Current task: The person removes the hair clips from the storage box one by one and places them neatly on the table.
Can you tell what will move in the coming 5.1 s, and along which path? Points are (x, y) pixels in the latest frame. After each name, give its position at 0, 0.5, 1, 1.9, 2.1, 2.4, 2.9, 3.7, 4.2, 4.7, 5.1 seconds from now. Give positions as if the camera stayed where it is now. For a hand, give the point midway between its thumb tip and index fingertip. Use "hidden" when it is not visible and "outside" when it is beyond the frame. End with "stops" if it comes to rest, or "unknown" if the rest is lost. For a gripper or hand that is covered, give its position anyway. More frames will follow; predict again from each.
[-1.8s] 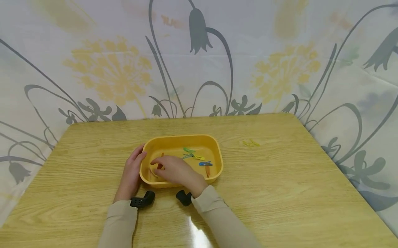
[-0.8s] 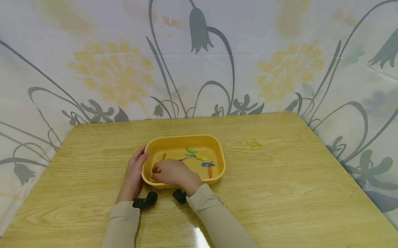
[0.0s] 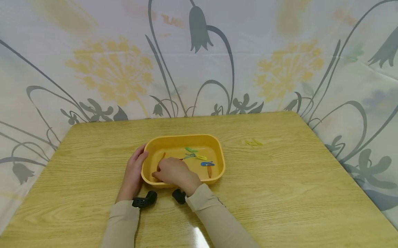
pink hair clip: hidden hidden hidden hidden hidden hidden hidden hidden (173, 162) (176, 158) (180, 154)
right hand: (160, 176) (162, 175) (162, 174) (162, 165) (163, 165) (163, 165) (166, 166) (170, 164) (174, 163) (178, 158) (182, 153)

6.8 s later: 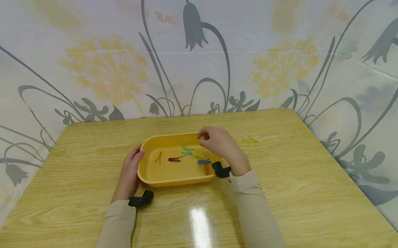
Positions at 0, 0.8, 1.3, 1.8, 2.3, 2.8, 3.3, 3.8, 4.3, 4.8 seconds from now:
pink hair clip: (201, 138) (211, 139) (216, 139) (221, 134) (225, 129) (228, 129) (232, 130) (231, 132) (232, 135) (232, 137)
right hand: (202, 140) (209, 135) (215, 133) (220, 132) (223, 130) (229, 129) (232, 128) (233, 131) (235, 132) (234, 134)

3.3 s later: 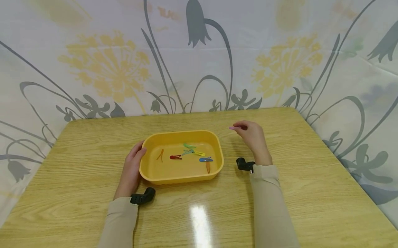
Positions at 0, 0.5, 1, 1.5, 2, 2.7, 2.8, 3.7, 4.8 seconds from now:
pink hair clip: (234, 128) (233, 131) (234, 133) (234, 135) (235, 137) stops
right hand: (234, 127) (235, 129) (237, 131) (236, 132) (237, 135) (235, 137) (235, 137) (236, 131) (231, 129)

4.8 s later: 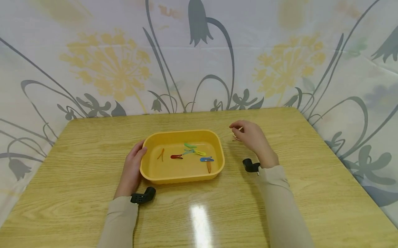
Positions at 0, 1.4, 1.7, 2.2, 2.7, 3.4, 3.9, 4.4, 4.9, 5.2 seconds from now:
right hand: (233, 129) (214, 147) (211, 153) (209, 156) (210, 156) (211, 160) (211, 157) (211, 154) stops

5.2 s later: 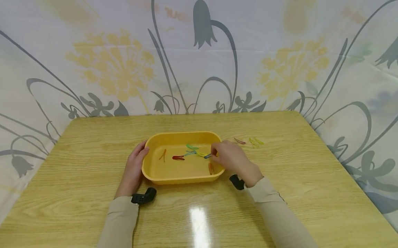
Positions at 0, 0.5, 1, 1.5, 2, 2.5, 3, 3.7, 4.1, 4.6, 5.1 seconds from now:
blue hair clip: (208, 156) (207, 154) (209, 150) (210, 145) (214, 139) (219, 136) (226, 137) (241, 134) (245, 134) (249, 137) (249, 140)
right hand: (214, 156) (213, 154) (215, 151) (214, 148) (219, 143) (224, 140) (229, 138) (243, 136) (247, 137) (250, 139) (250, 141)

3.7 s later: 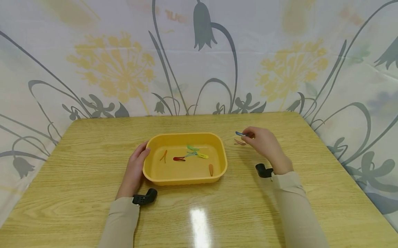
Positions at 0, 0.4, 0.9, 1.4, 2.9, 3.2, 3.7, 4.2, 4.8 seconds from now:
blue hair clip: (241, 134) (245, 134) (249, 138) (249, 140) (248, 144) (248, 144) (247, 144) hidden hidden
right hand: (243, 137) (247, 138) (250, 140) (250, 141) (250, 149) (250, 149) (249, 149) (247, 144) (232, 139)

